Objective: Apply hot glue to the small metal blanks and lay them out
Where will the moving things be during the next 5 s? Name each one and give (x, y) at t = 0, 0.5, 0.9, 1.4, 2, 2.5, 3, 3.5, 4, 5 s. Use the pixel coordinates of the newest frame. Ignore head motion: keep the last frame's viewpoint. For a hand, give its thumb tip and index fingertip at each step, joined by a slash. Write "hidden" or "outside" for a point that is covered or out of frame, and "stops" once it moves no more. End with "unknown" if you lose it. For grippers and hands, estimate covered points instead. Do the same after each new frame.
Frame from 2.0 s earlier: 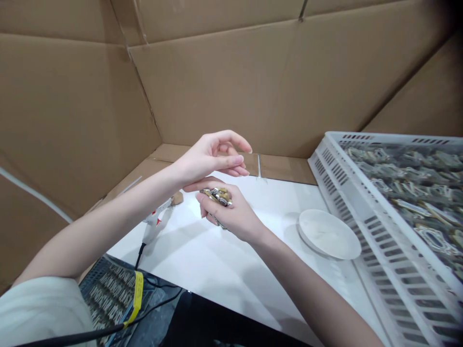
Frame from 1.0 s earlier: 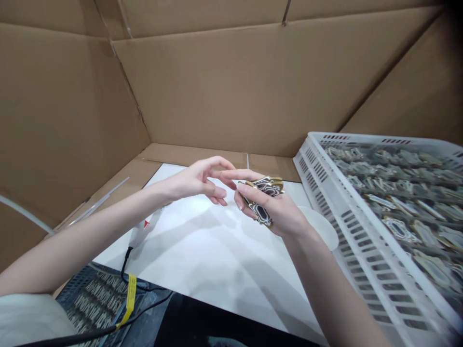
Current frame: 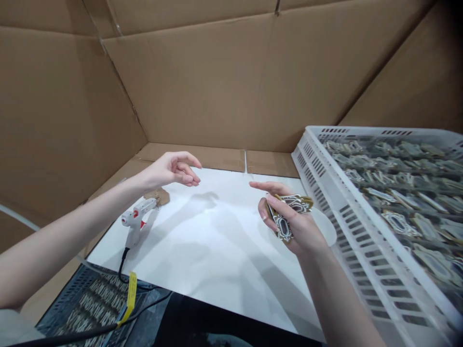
handful of gold and white metal blanks: (289, 212) (287, 213) (283, 212) (283, 212) (282, 213) (282, 213) (283, 213) (284, 214) (282, 213) (313, 260)
left hand: (197, 180)/(199, 169) (166, 178)/(165, 168) (159, 181)/(159, 172) (159, 188)/(159, 179) (155, 185)/(154, 186) (150, 186)/(157, 182) (149, 187)/(160, 181) (152, 189)/(160, 179) unknown
right hand: (265, 194)/(254, 186) (264, 196)/(256, 191) (262, 197)/(255, 194) (262, 198)/(258, 192) (262, 198)/(259, 191) (263, 199)/(259, 191) (263, 198)/(258, 189) (264, 198)/(259, 190) (263, 198)/(260, 190) (342, 224)/(298, 216)

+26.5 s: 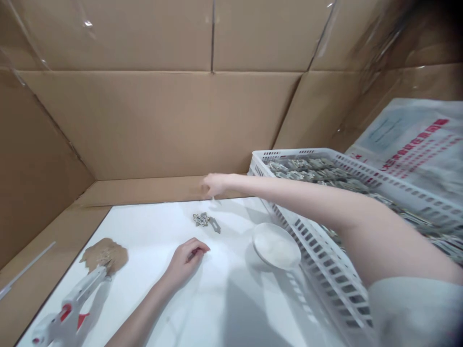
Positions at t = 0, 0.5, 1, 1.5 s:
small metal blank: hidden hidden (287, 164) (262, 147)
right hand: (207, 198)/(203, 191) (286, 154)/(287, 152) (284, 166)/(285, 161) (263, 154)/(265, 153)

